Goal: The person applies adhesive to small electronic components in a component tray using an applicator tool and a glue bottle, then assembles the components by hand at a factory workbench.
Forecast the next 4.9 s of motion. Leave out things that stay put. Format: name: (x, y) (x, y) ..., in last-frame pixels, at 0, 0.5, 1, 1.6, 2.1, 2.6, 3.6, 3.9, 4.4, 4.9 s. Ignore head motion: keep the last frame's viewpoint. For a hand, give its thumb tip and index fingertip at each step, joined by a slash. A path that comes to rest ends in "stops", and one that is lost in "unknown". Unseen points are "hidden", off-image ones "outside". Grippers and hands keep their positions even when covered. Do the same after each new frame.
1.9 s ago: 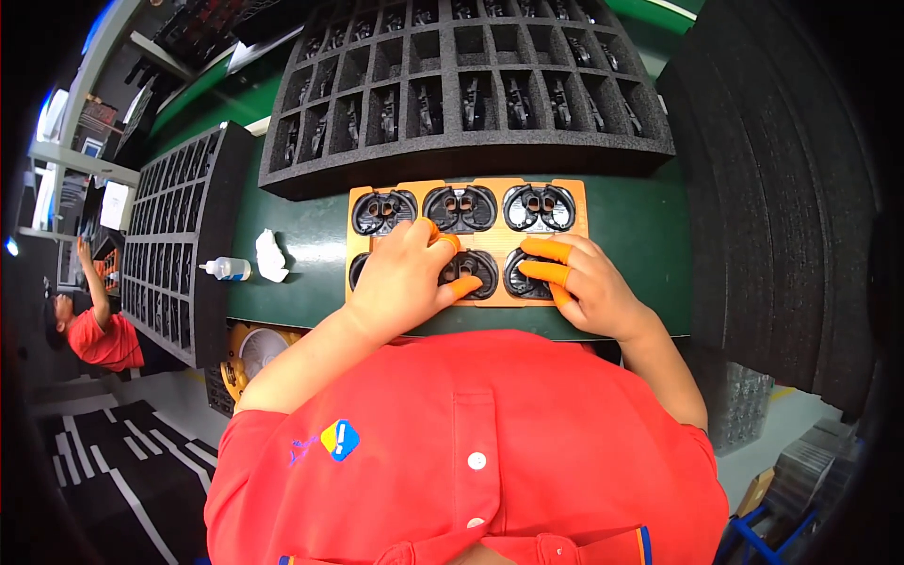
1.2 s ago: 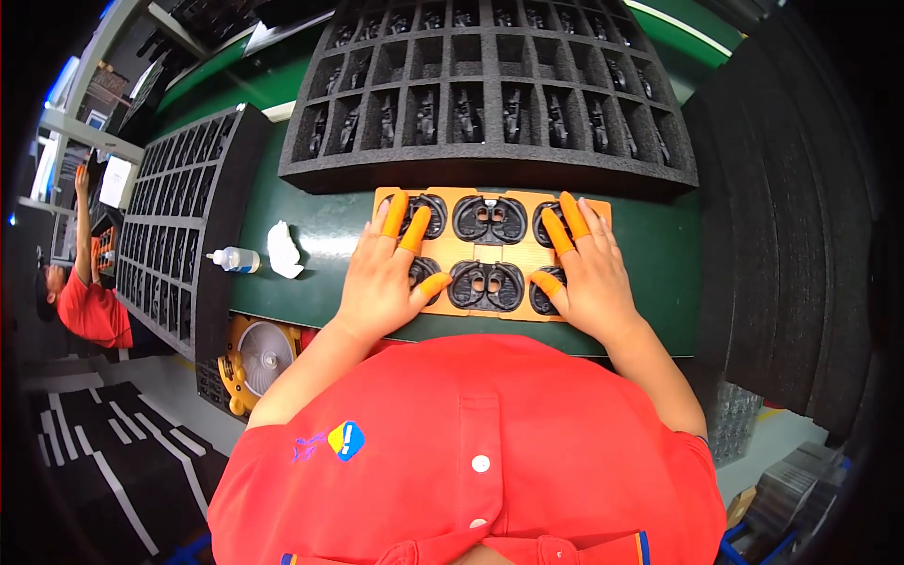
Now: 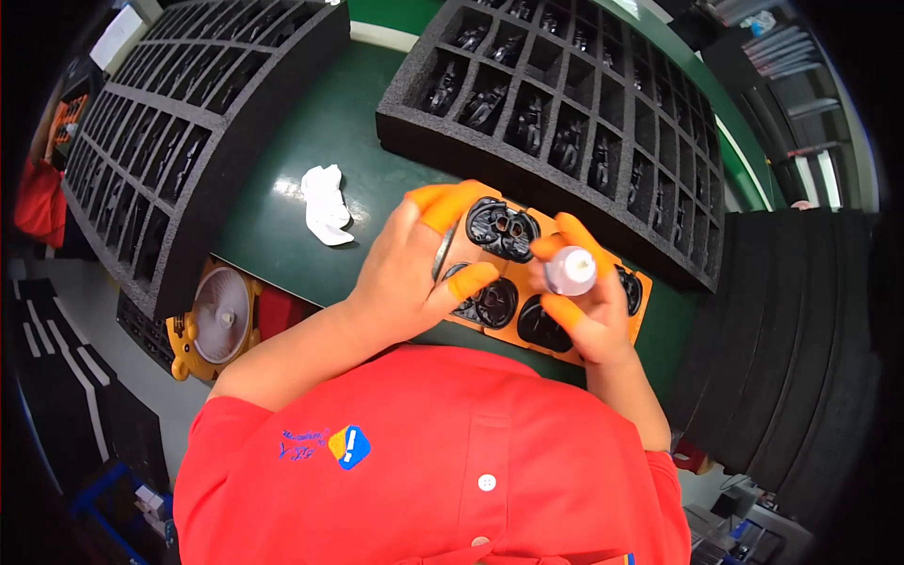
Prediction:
clear glue bottle with blue label: (569, 273) (585, 241) (569, 240) (594, 255) (629, 270) (634, 274) (680, 309) (672, 304) (682, 314) (680, 317)
left hand: (490, 286)/(475, 190) (478, 305)/(481, 239) (478, 317)/(479, 244) (481, 321)/(480, 243) (477, 322)/(478, 242) (475, 321)/(475, 242) (451, 328)/(433, 247) (449, 323)/(433, 244) (444, 312)/(429, 244) (437, 307)/(426, 243)
right hand: (540, 303)/(562, 216) (568, 257)/(601, 217) (547, 256)/(583, 215) (585, 268)/(607, 239) (631, 277)/(634, 253) (641, 266)/(639, 257) (696, 309)/(678, 296) (688, 301)/(669, 299) (698, 310)/(682, 302) (696, 310)/(678, 310)

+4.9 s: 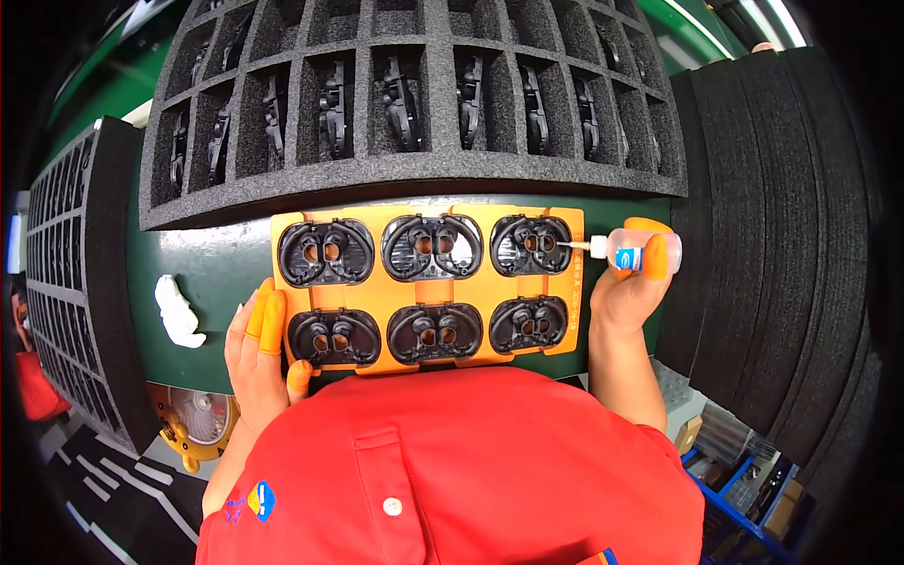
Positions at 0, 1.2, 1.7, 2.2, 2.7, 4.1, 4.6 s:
clear glue bottle with blue label: (640, 251) (604, 267) (541, 277) (527, 284) (447, 290) (399, 317) (430, 321)
left hand: (307, 361)/(275, 295) (308, 357)/(273, 293) (322, 358)/(281, 291) (328, 355)/(286, 291) (331, 351)/(292, 296) (333, 353)/(312, 319) (333, 353)/(311, 325)
right hand: (663, 234)/(637, 236) (615, 262)/(604, 242) (517, 289)/(542, 238) (497, 298)/(522, 245) (418, 320)/(432, 247) (385, 343)/(396, 274) (415, 346)/(429, 278)

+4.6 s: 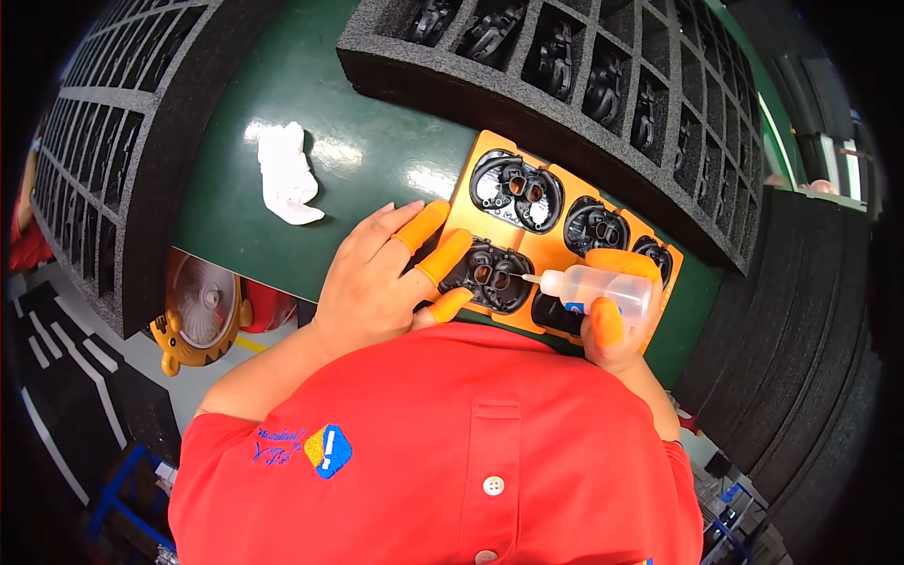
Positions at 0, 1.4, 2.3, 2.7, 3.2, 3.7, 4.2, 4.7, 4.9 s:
clear glue bottle with blue label: (600, 291) (656, 320) (692, 341) (687, 349) (669, 346) (660, 344) (622, 346) (621, 348) (612, 340)
left hand: (448, 292)/(445, 255) (444, 288)/(448, 230) (434, 280)/(436, 225) (430, 276)/(432, 224) (432, 276)/(434, 224) (432, 275)/(434, 221) (435, 279)/(443, 225) (440, 280)/(450, 226) (440, 279)/(450, 228)
right hand: (595, 307)/(597, 257) (654, 317)/(655, 294) (708, 337)/(685, 336) (700, 349)/(680, 338) (683, 340)/(659, 338) (664, 340)/(657, 322) (596, 350)/(627, 319) (589, 356)/(617, 319) (586, 345)/(617, 313)

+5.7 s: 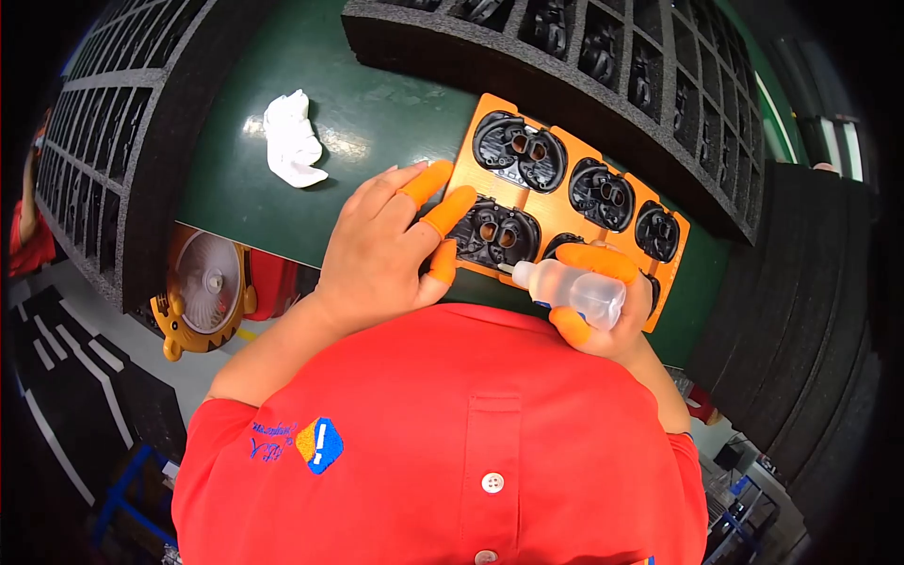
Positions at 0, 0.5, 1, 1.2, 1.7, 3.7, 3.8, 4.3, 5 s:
clear glue bottle with blue label: (573, 291) (561, 267) (428, 229) (225, 117) (212, 128) stops
thin stick of small metallic components: hidden hidden hidden hidden hidden (627, 172) (652, 183) (645, 216) (674, 212)
left hand: (425, 241)/(458, 195) (438, 240)/(465, 197) (447, 280)/(459, 176) (262, 127)/(238, 90) (215, 166)/(172, 148) (538, 218)/(547, 145) (529, 216)/(542, 158) (510, 235)/(537, 110) (570, 207)/(606, 149)
right hand: (540, 310)/(566, 258) (530, 286)/(556, 229) (441, 259)/(425, 186) (701, 56)/(721, 28) unknown

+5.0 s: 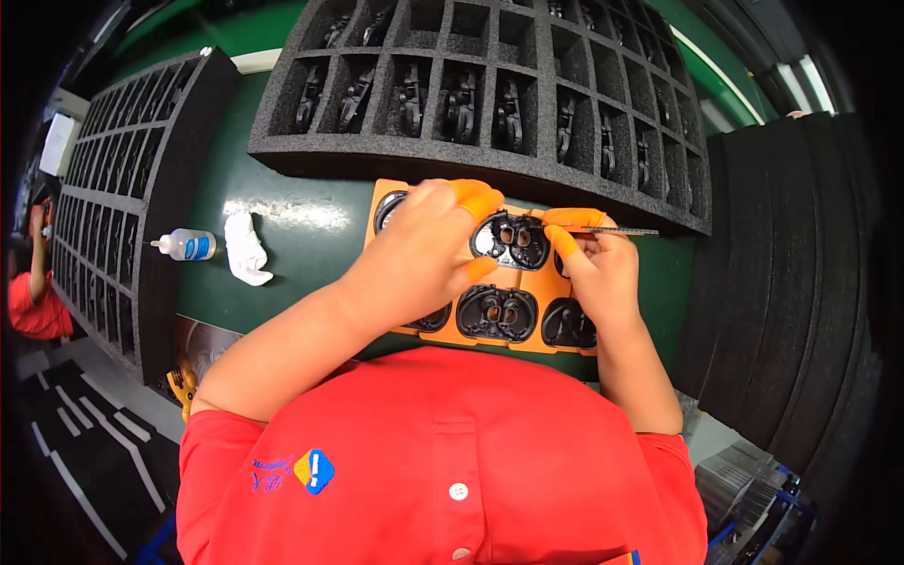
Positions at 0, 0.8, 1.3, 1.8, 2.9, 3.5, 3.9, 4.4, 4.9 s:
thin stick of small metallic components: (602, 230) (621, 259) (654, 258) (655, 278) (650, 332) (583, 345) (589, 330) (597, 308) (531, 317)
left hand: (479, 259)/(493, 197) (474, 274)/(507, 193) (538, 272)/(560, 229) (564, 289)/(593, 254) (536, 360)/(573, 327) (437, 334)/(459, 258) (448, 340)/(497, 275) (467, 338)/(499, 317) (403, 328)/(435, 256)
right hand: (549, 236)/(551, 222) (594, 257)/(594, 242) (616, 256)/(620, 244) (617, 269)/(619, 262) (614, 321)/(620, 310) (580, 334)/(575, 327) (567, 324)/(560, 309) (555, 305)/(554, 294) (512, 309)/(504, 299)

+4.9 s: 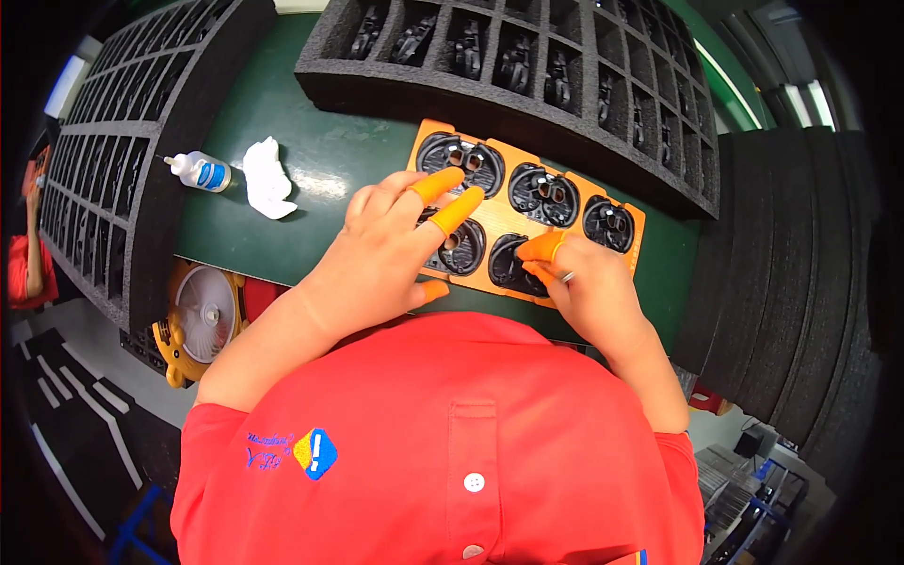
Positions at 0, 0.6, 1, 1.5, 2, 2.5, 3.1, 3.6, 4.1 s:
thin stick of small metallic components: (559, 273) (523, 236) (545, 218) (455, 254) (654, 108) hidden hidden hidden hidden
thin clear component tube with reddish end: hidden hidden hidden hidden hidden hidden hidden (673, 272) (644, 270)
left hand: (426, 279)/(474, 200) (416, 278)/(458, 214) (415, 288)/(464, 215) (403, 277)/(411, 212) (413, 289)/(423, 188) (410, 287)/(412, 188) (415, 287)/(418, 186) (402, 286)/(399, 172) (409, 282)/(401, 170)
right hand: (540, 264)/(535, 252) (486, 245)/(486, 229) (501, 230)/(503, 214) (458, 248)/(441, 235) (614, 116)/(607, 104) (797, 47)/(798, 45) outside (631, 260)/(629, 249) (608, 254)/(614, 242)

